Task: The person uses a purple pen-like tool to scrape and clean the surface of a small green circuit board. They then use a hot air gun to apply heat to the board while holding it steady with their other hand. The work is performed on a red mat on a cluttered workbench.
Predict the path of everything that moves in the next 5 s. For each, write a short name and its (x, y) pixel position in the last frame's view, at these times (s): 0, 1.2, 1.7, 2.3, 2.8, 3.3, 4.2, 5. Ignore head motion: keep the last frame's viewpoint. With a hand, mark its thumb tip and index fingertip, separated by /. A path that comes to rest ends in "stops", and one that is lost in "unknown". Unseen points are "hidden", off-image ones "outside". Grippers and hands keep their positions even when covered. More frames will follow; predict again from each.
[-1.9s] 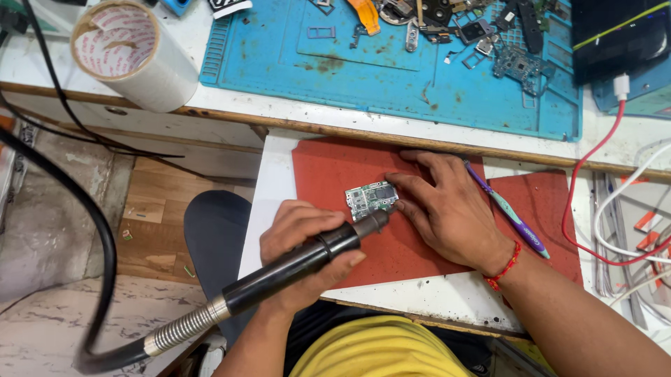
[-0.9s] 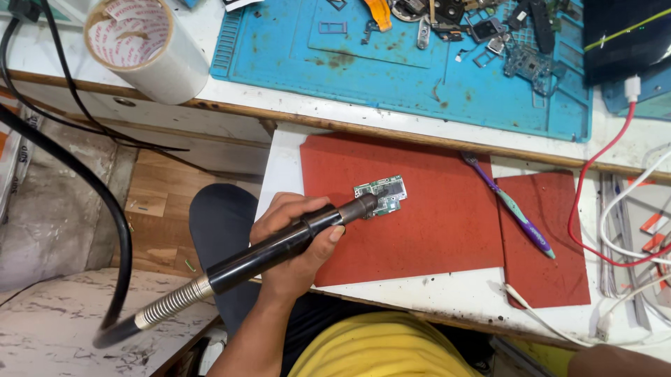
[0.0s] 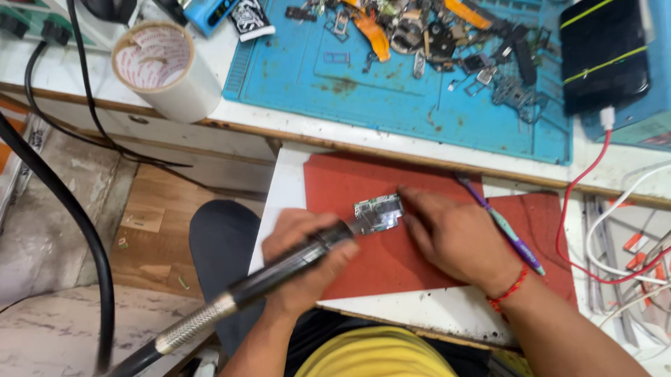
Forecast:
black hot air gun: (267, 280) (283, 271) (277, 274) (261, 266) (256, 269) (268, 267) (274, 271) (259, 273)
left hand: (353, 244)/(332, 219) (366, 250)/(347, 219) (361, 244)/(341, 216) (347, 229)/(326, 204) (343, 226)/(323, 208) (359, 238)/(338, 211) (360, 237)/(342, 211) (349, 232)/(328, 209)

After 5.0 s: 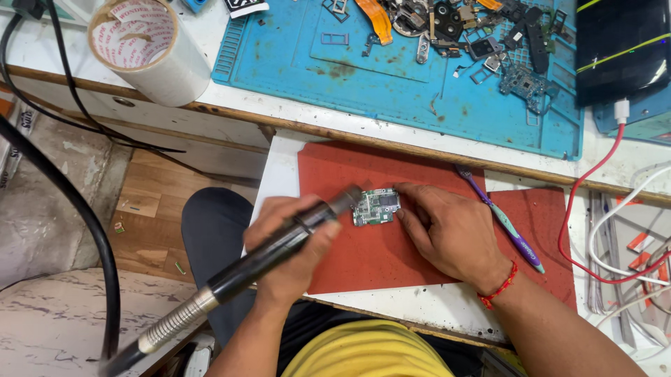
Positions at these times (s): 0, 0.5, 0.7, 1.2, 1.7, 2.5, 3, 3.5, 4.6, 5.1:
black hot air gun: (245, 269) (251, 270) (244, 268) (255, 271) (252, 273) (243, 271) (231, 278) (237, 271) stops
left hand: (340, 228)/(319, 203) (347, 238)/(328, 211) (343, 233)/(327, 210) (349, 238)/(329, 213) (344, 237)/(328, 215) (336, 233)/(317, 209) (327, 237)/(309, 215) (334, 240)/(316, 216) (327, 231)/(307, 208) (326, 233)/(306, 211)
right hand: (401, 212)/(399, 187) (403, 218)/(396, 180) (396, 226)/(391, 184) (400, 219)/(399, 178) (399, 215)/(400, 176) (401, 220)/(392, 183) (399, 222)/(391, 185) (400, 209)/(398, 176) stops

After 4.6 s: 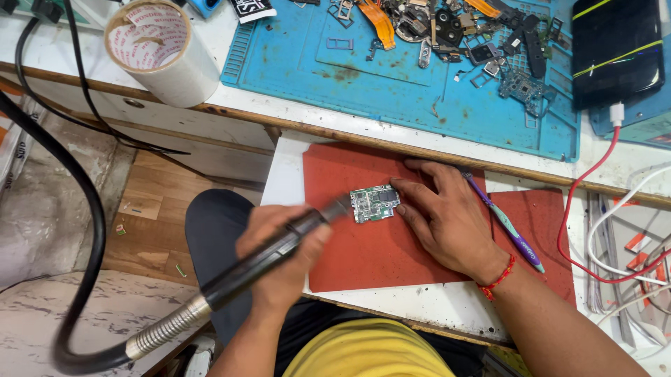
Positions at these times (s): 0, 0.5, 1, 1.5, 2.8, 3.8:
black hot air gun: (240, 274) (240, 275) (237, 275) (240, 277) (240, 278) (263, 274)
left hand: (330, 233)/(309, 210) (329, 234)/(308, 214) (326, 232)/(305, 211) (326, 232)/(307, 212) (337, 250)/(319, 219) (353, 251)/(334, 216)
right hand: (401, 209)/(396, 181) (401, 209)/(396, 181) (400, 209)/(396, 181) (401, 208)/(397, 181) (400, 211)/(394, 184) (394, 222)/(389, 193)

